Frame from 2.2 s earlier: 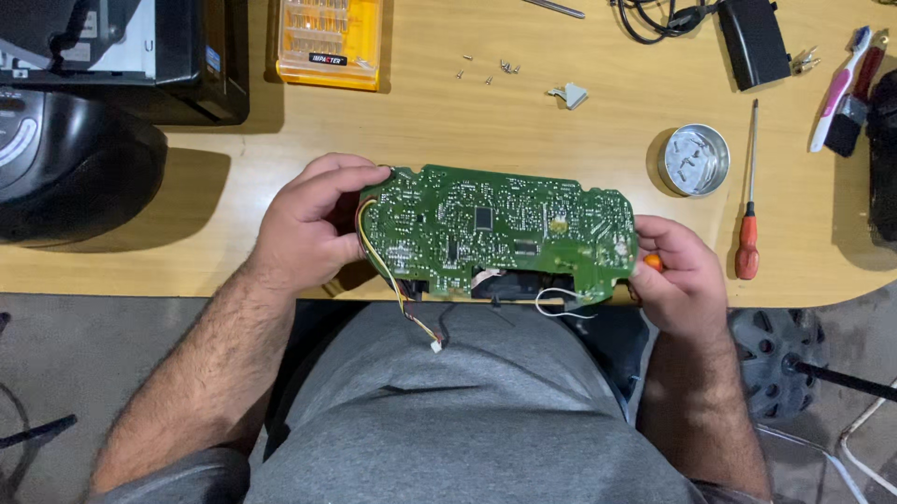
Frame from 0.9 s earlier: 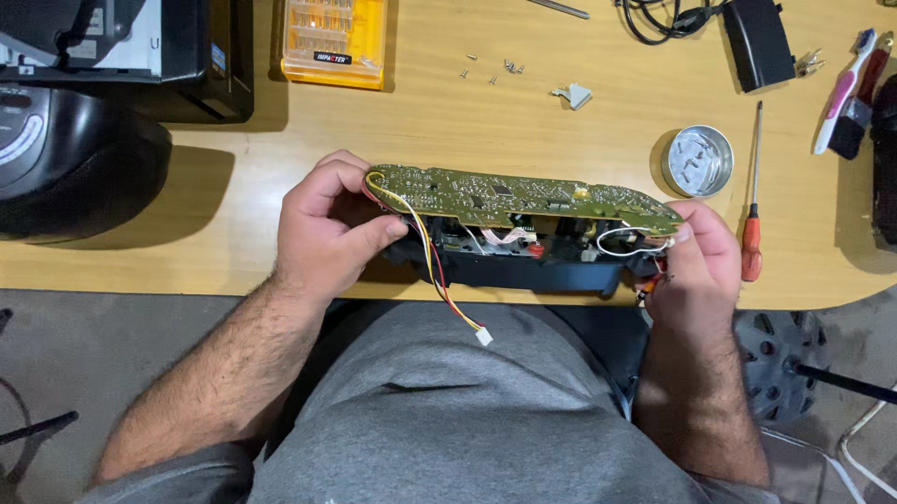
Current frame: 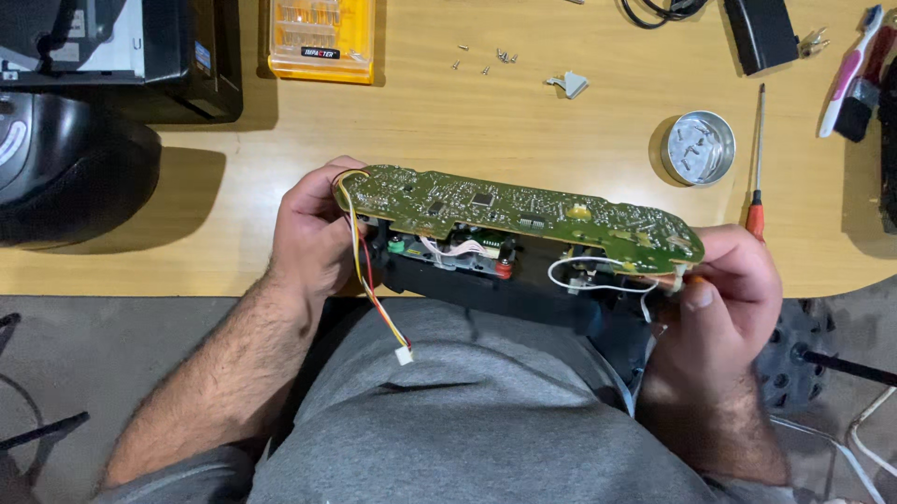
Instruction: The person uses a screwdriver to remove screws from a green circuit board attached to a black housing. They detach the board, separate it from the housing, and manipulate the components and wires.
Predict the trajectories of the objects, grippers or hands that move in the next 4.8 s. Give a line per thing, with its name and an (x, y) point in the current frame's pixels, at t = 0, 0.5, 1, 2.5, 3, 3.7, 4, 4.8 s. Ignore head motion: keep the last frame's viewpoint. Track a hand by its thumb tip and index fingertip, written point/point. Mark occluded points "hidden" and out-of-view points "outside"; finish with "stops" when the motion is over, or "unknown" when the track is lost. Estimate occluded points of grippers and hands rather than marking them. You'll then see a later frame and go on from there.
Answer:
green circuit board with black housing: (512, 241) (512, 235) (518, 231) (524, 224) (491, 220) (480, 227) (452, 225) (444, 233)
small orange-handled screwdriver: hidden hidden hidden (640, 284) (637, 261) (688, 266) (441, 279) (382, 218)
left hand: (365, 225)/(370, 179) (373, 234)/(373, 189) (382, 234)/(376, 198) (413, 241)/(406, 219) (400, 217)/(391, 208) (376, 221)/(378, 210) (378, 218)/(343, 190) (373, 231)/(376, 197)
right hand: (696, 288)/(675, 260) (671, 261)/(660, 263) (674, 248)/(661, 245) (646, 243)/(633, 209) (617, 255)/(614, 229) (731, 299)/(757, 288) (455, 284)/(484, 281) (390, 223)/(388, 224)

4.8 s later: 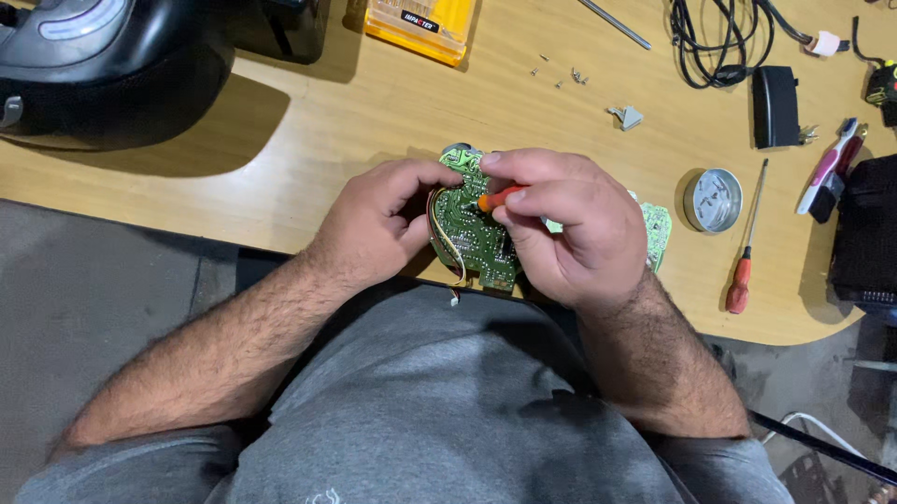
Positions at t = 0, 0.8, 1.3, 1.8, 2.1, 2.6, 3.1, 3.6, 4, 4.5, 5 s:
green circuit board with black housing: (526, 227) (525, 227) (527, 224) (526, 223) (524, 226) (526, 226) (534, 227) (549, 229) stops
small orange-handled screwdriver: (500, 199) (487, 209) (488, 210) (487, 206) (481, 206) (489, 202) (490, 209) (493, 205) stops
left hand: (436, 211)/(456, 178) (432, 214)/(455, 176) (441, 210)/(455, 180) (437, 211)/(455, 178) (456, 208)/(458, 181) (450, 210)/(458, 181) (437, 218)/(461, 181) (491, 210)/(489, 209) (515, 229)/(504, 197) (521, 219)/(510, 179) (523, 209)/(476, 183)
right hand: (501, 205)/(511, 205) (492, 225)/(491, 222) (483, 229)/(493, 222) (482, 231)/(499, 214) (505, 209)/(490, 206) (522, 202)/(502, 193) (500, 252)/(501, 205) (533, 199)/(500, 203) (519, 211)/(498, 194) (508, 212)/(493, 185) (499, 207)/(496, 184)

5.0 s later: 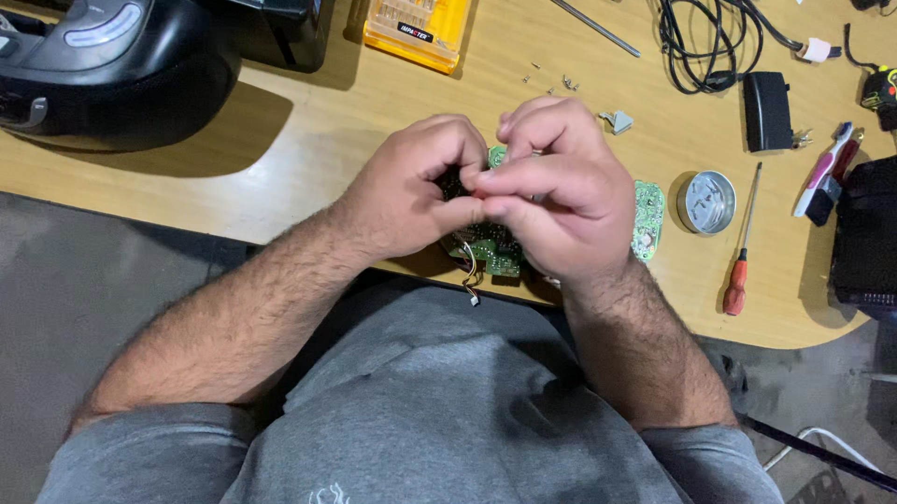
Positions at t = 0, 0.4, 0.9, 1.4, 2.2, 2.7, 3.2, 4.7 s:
small orange-handled screwdriver: (481, 195) (487, 199) (492, 192) (430, 143) (380, 123) (378, 120) (383, 120) (698, 272)
left hand: (510, 205)/(465, 181) (490, 208)/(464, 193) (492, 213)/(498, 165) (469, 178)/(441, 159) (425, 156)/(404, 148) (424, 153)/(399, 144) (426, 151)/(404, 135) (437, 253)/(433, 143)
right hand: (483, 200)/(480, 179) (503, 213)/(482, 189) (513, 200)/(471, 170) (471, 223)/(470, 190) (468, 210)/(471, 209) (594, 106)/(590, 105) (601, 95)/(599, 89) (646, 272)/(684, 264)

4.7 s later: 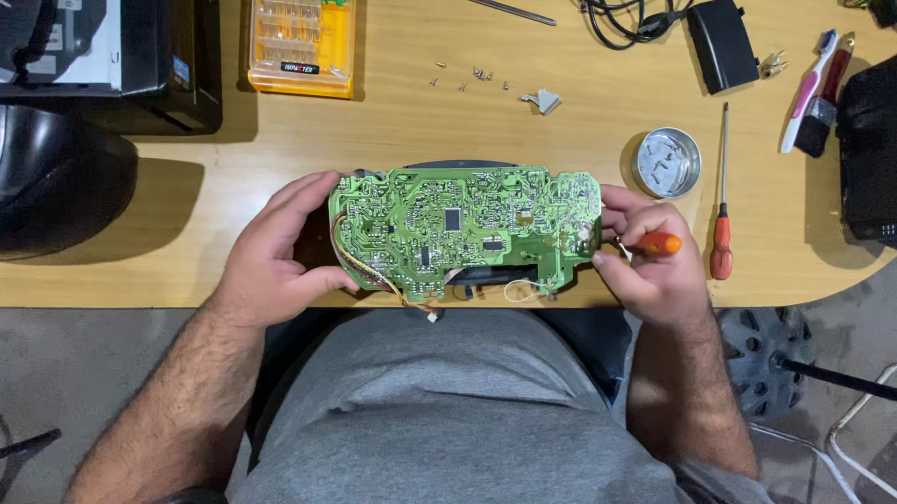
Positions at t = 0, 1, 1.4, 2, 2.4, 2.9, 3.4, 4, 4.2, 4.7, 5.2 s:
green circuit board with black housing: (465, 231) (450, 241) (453, 242) (453, 241) (453, 237) (451, 233) (446, 240) (429, 254) (424, 253) (425, 251) (453, 250)
small orange-handled screwdriver: (652, 245) (632, 278) (710, 279) (670, 295) (622, 278) (657, 257) (664, 277) (641, 293) (622, 279) (621, 282) (639, 278)
left hand: (362, 283)/(330, 176) (350, 295)/(337, 174) (348, 293)/(331, 173) (344, 294)/(326, 164) (363, 299)/(345, 166) (313, 228)/(334, 165) (302, 215)/(342, 170) (276, 225)/(325, 177) (269, 203)/(328, 182) (280, 228)/(324, 178) (344, 301)/(324, 198)
right hand: (598, 255)/(635, 239) (581, 272)/(608, 273) (728, 297)/(681, 271) (656, 297)/(674, 267) (586, 270)/(606, 275) (609, 267)/(646, 247) (612, 280)/(650, 270) (573, 300)/(633, 282) (554, 301)/(611, 269) (562, 299)/(611, 274) (607, 294)/(630, 269)

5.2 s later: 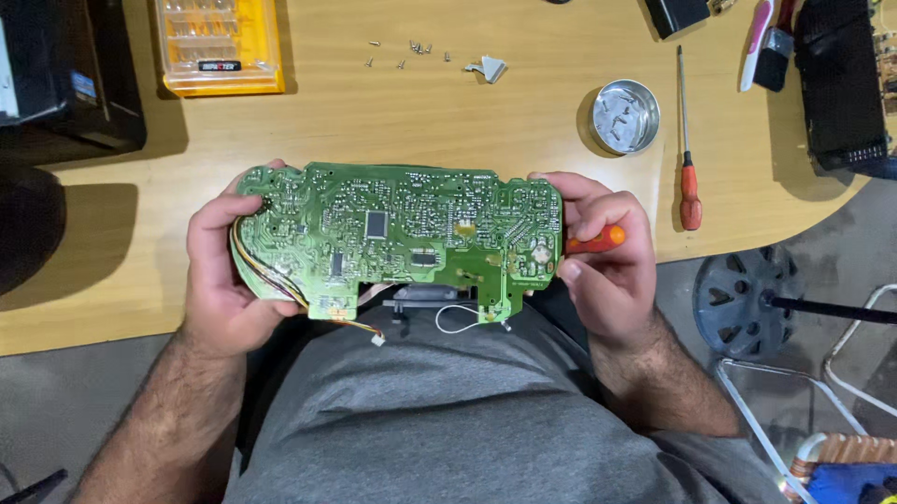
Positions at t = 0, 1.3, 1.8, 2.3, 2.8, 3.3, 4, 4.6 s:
green circuit board with black housing: (398, 238) (386, 224) (366, 257) (353, 261) (356, 266) (365, 266) (392, 269) (399, 229)
small orange-handled screwdriver: (594, 241) (590, 244) (567, 275) (556, 299) (548, 307) (558, 305) (596, 316) (577, 245)
left hand: (292, 308)/(254, 202) (214, 188)/(284, 178) (243, 203)/(305, 182) (253, 229)/(279, 178) (249, 205)/(279, 187) (215, 235)/(260, 182) (250, 282)/(237, 202) (289, 276)/(251, 207)
right hand: (564, 262)/(585, 233) (524, 261)/(582, 233) (490, 336)/(562, 275) (481, 339)/(551, 302) (473, 332)/(537, 306) (487, 322)/(546, 309) (522, 316)/(572, 306) (543, 235)/(563, 240)

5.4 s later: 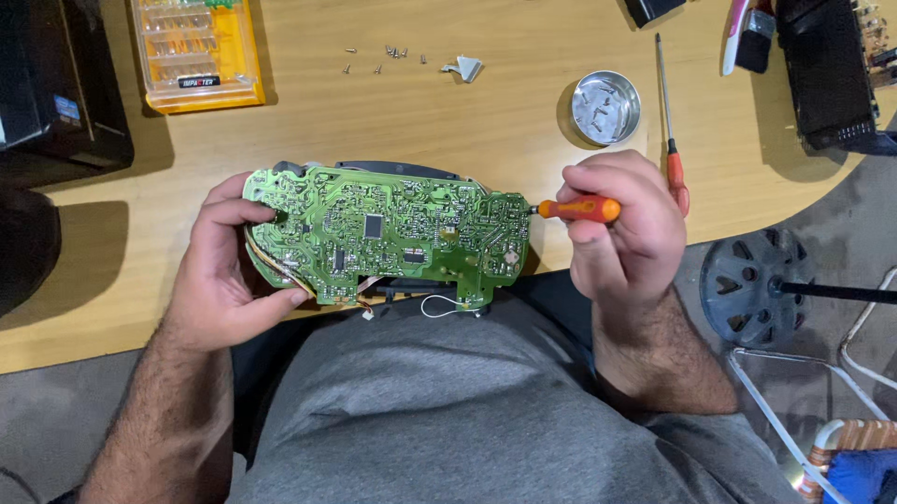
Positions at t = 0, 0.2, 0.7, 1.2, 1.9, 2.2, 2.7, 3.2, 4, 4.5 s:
green circuit board with black housing: (388, 235) (388, 235) (374, 225) (374, 218) (378, 210) (375, 223) (401, 206) (426, 234) (453, 235) (458, 239)
small orange-handled screwdriver: (577, 210) (570, 207) (565, 222) (566, 222) (567, 249) (554, 270) (567, 247) (557, 195) (587, 202) (606, 227)
left hand: (305, 290)/(268, 213) (310, 294)/(270, 198) (279, 277)/(233, 178) (218, 198)/(269, 188) (265, 232)/(316, 214) (228, 215)/(330, 222) (303, 295)/(303, 204) (367, 273)/(344, 203) (397, 274)/(377, 204) (383, 278)/(386, 214)
right hand: (585, 224)/(571, 174) (576, 217)/(563, 173) (529, 245)/(558, 214) (504, 240)/(566, 214) (487, 284)/(562, 251) (465, 293)/(545, 271) (496, 243)/(555, 245) (501, 184)/(539, 191) (529, 197)/(569, 200) (535, 224)/(590, 225)

